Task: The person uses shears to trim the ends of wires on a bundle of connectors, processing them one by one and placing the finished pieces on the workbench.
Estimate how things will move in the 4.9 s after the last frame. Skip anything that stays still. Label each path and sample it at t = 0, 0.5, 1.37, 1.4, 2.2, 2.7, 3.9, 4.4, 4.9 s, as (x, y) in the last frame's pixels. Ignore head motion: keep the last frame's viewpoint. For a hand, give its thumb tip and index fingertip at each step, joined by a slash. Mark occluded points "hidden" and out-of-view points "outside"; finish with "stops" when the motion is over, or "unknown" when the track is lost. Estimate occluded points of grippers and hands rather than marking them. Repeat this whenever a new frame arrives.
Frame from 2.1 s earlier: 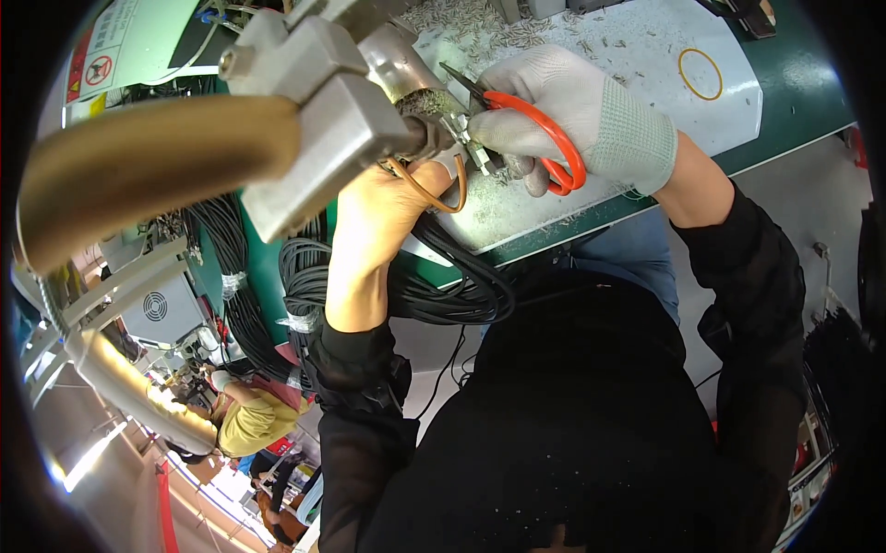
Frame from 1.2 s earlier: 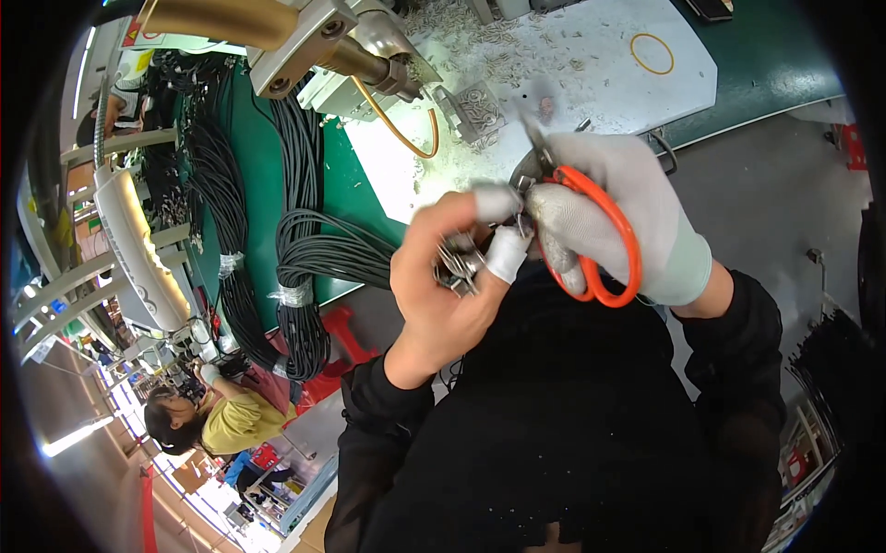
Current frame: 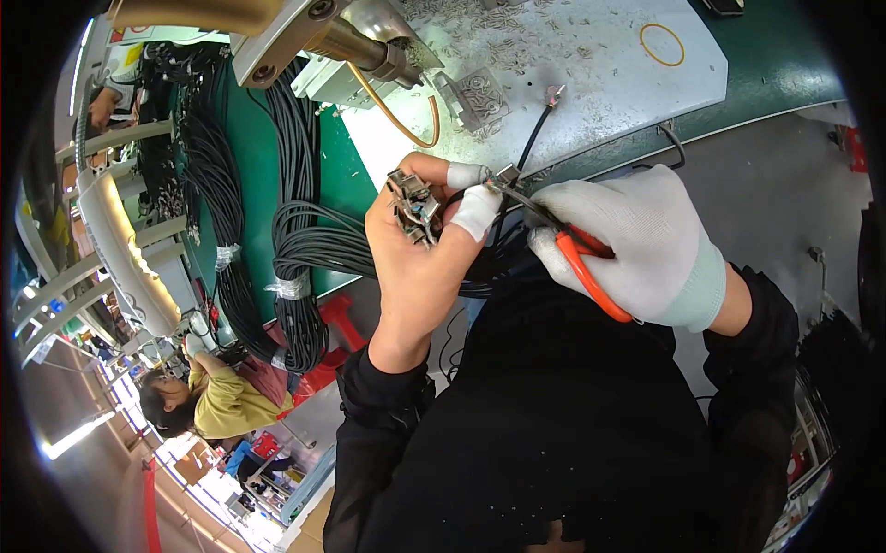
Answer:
red-handled shears: (568, 243) (554, 240) (494, 82) (495, 79) (491, 82) (572, 82) (595, 247) (557, 235) (558, 236)
bundle of black cables with metal connectors: (343, 246) (339, 254) (402, 251) (401, 248) (395, 251) (388, 256) (360, 261) (344, 252) (349, 254)
left hand: (486, 194)/(469, 185) (485, 191)/(465, 186) (427, 118)/(421, 115) (427, 118)/(421, 115) (425, 129)/(421, 113) (380, 144)/(395, 145) (530, 268)/(530, 248) (495, 210)/(469, 198) (510, 212)/(475, 205)
right hand: (552, 239)/(560, 216) (524, 245)/(530, 215) (452, 92)/(478, 106) (450, 97)/(475, 107) (452, 95)/(482, 117) (543, 90)/(565, 86) (558, 254)/(580, 285) (539, 198)/(565, 189) (561, 215)/(563, 199)

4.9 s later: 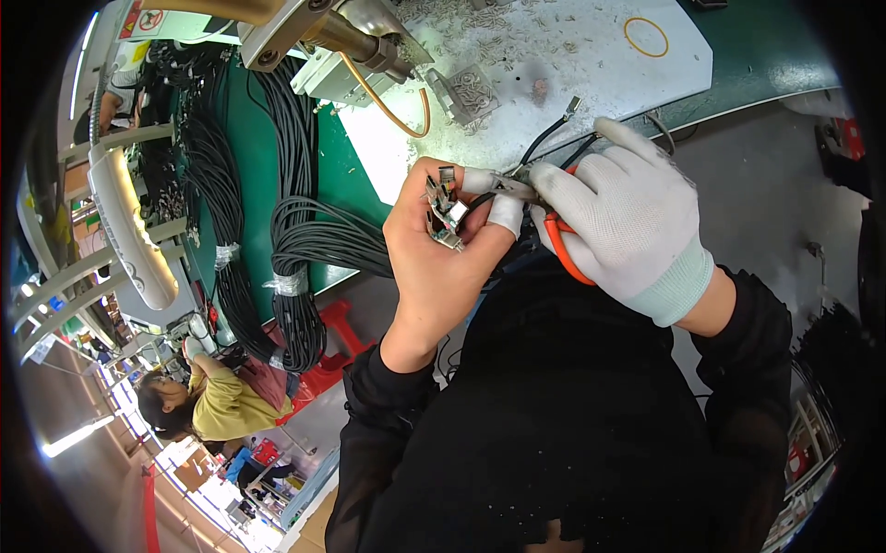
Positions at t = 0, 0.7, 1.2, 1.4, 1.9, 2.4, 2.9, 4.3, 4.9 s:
red-handled shears: (554, 221) (545, 231) (543, 141) (498, 87) (489, 75) (487, 81) (489, 82) (559, 186) (572, 204)
bundle of black cables with metal connectors: (349, 242) (352, 248) (427, 265) (413, 256) (396, 241) (395, 246) (399, 252) (356, 248) (344, 251)
left hand: (506, 200)/(472, 192) (500, 194)/(477, 182) (432, 151)/(424, 151) (420, 111)/(415, 111) (420, 117)/(416, 118) (417, 120)/(411, 110) (418, 117)/(424, 122) (519, 262)/(519, 245) (500, 234)/(487, 213)
right hand: (557, 202)/(558, 184) (528, 202)/(557, 199) (504, 133)/(522, 147) (455, 84)/(482, 103) (448, 81)/(477, 105) (449, 103)/(472, 101) (454, 91)/(477, 105) (511, 209)/(516, 195) (546, 235)/(543, 222)

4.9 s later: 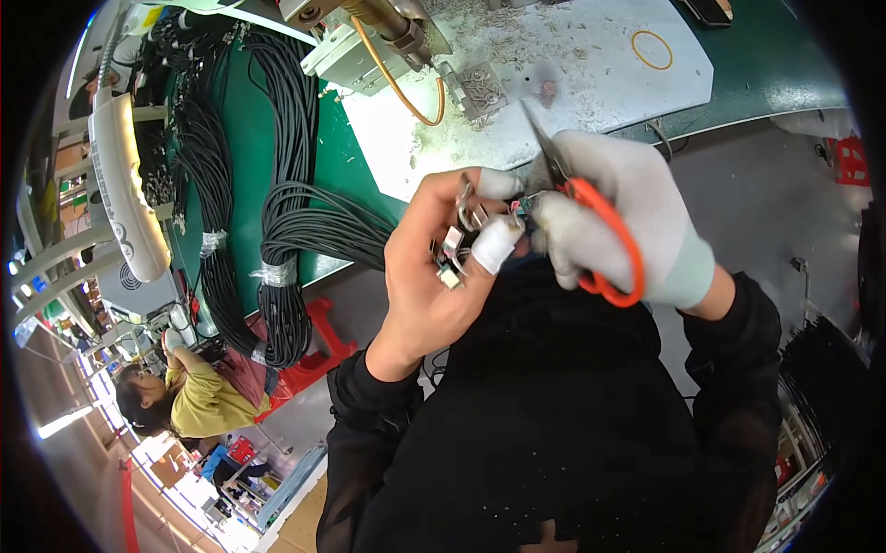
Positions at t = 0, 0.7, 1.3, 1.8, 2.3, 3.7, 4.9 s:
red-handled shears: (581, 196) (561, 247) (560, 213) (557, 226) (526, 98) (500, 71) (533, 71)
bundle of black cables with metal connectors: (346, 232) (347, 232) (342, 229) (346, 234) (411, 251) (400, 229) (401, 239)
left hand: (508, 223)/(495, 201) (512, 209)/(492, 200) (500, 189)/(475, 180) (490, 193)/(475, 188) (417, 116)/(416, 109) (423, 110)/(426, 101) (406, 117)/(405, 111)
right hand: (555, 226)/(551, 213) (535, 248)/(547, 227) (541, 206)/(559, 204) (528, 230)/(523, 246) (492, 96)/(510, 119) (458, 81)/(484, 99) (489, 74)/(511, 90)

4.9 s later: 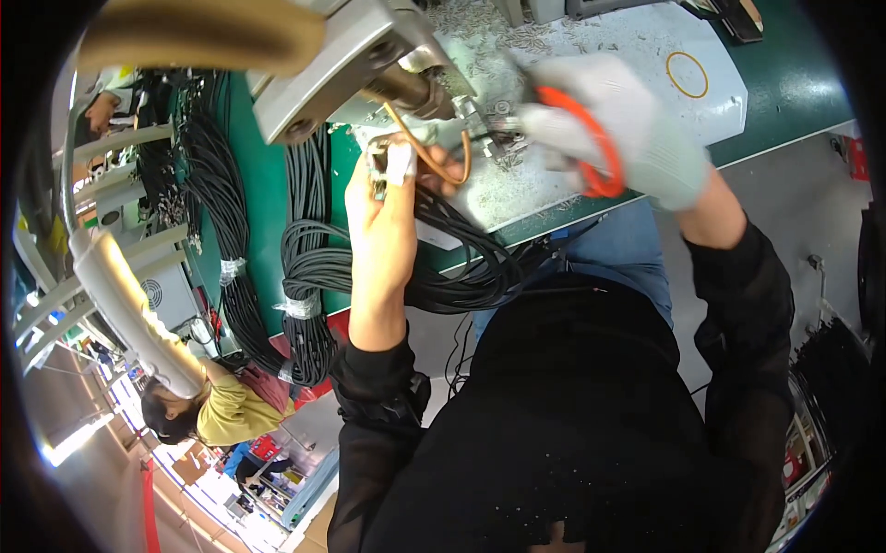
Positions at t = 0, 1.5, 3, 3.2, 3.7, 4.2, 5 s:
red-handled shears: (568, 113) (612, 232) (622, 242) (628, 244) (588, 262) (573, 264) (606, 267)
bundle of black cables with metal connectors: (429, 289) (386, 294) (377, 293) (380, 295) (381, 294) (360, 292) (367, 286)
left hand: (429, 158)/(426, 148) (563, 269)/(543, 239) (525, 276)/(532, 254) (523, 276)/(542, 262) (539, 272)/(541, 250) (511, 231)/(489, 225) (524, 227)/(503, 214)
right hand: (521, 119)/(542, 131) (584, 241)/(586, 225) (587, 268)/(601, 271) (586, 263)/(601, 285) (578, 256)/(584, 234) (578, 240)/(580, 209) (576, 257)/(581, 237)

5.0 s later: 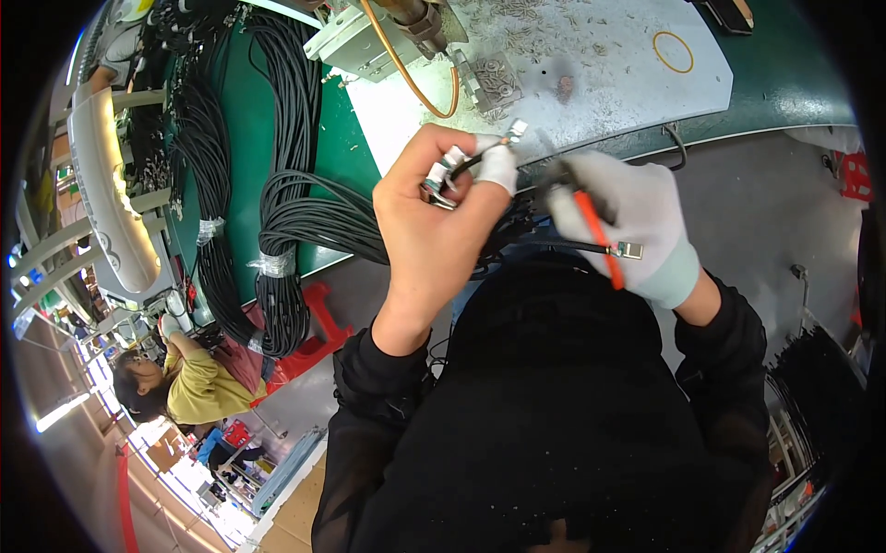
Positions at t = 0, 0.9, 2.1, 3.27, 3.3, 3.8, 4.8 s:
red-handled shears: (588, 214) (514, 61) (510, 63) (512, 61) (512, 61) (508, 63) (608, 257)
bundle of black cables with metal connectors: (342, 225) (404, 217) (412, 236) (415, 236) (415, 236) (412, 241) (329, 227)
left hand: (504, 173)/(484, 159) (442, 98)/(440, 78) (442, 113)/(434, 98) (448, 104)/(434, 87) (447, 103)/(434, 86) (443, 101)/(438, 95) (496, 221)/(500, 211)
right hand: (557, 202)/(562, 184) (474, 71)/(496, 90) (469, 68)/(495, 92) (467, 64)/(498, 93) (467, 63)/(498, 93) (464, 67)/(495, 94) (574, 284)/(593, 283)

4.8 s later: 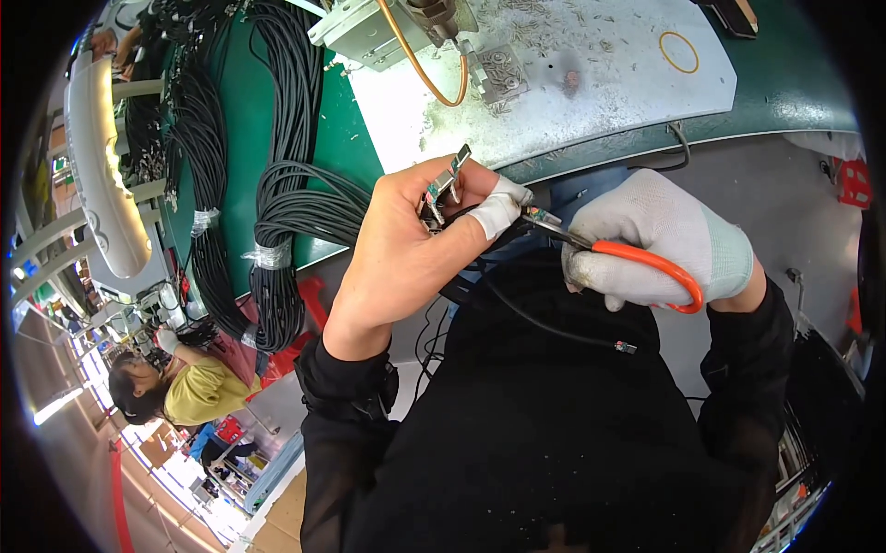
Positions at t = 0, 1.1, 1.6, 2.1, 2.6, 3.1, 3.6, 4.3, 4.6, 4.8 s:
red-handled shears: (613, 252) (593, 188) (584, 245) (568, 237) (576, 238) (570, 161) (519, 53) (521, 52) (521, 55) (576, 85)
bundle of black cables with metal connectors: (330, 214) (341, 215) (341, 220) (340, 218) (342, 218) (331, 211) (402, 220) (397, 219) (402, 223) (417, 233)
left hand: (502, 211)/(505, 202) (510, 207)/(498, 182) (524, 184)/(503, 177) (518, 179)/(494, 173) (518, 177)/(497, 167) (453, 125)/(446, 119) (437, 89)/(439, 89) (438, 89)/(436, 104) (440, 90)/(446, 96) (433, 128)/(438, 117)
right hand: (579, 277)/(597, 278) (558, 189)/(556, 186) (556, 256)/(552, 234) (557, 221)/(559, 188) (553, 235)/(555, 200) (543, 152)/(552, 149) (476, 56)/(504, 86) (480, 65)/(498, 83) (482, 65)/(502, 84) (543, 88)/(557, 112)

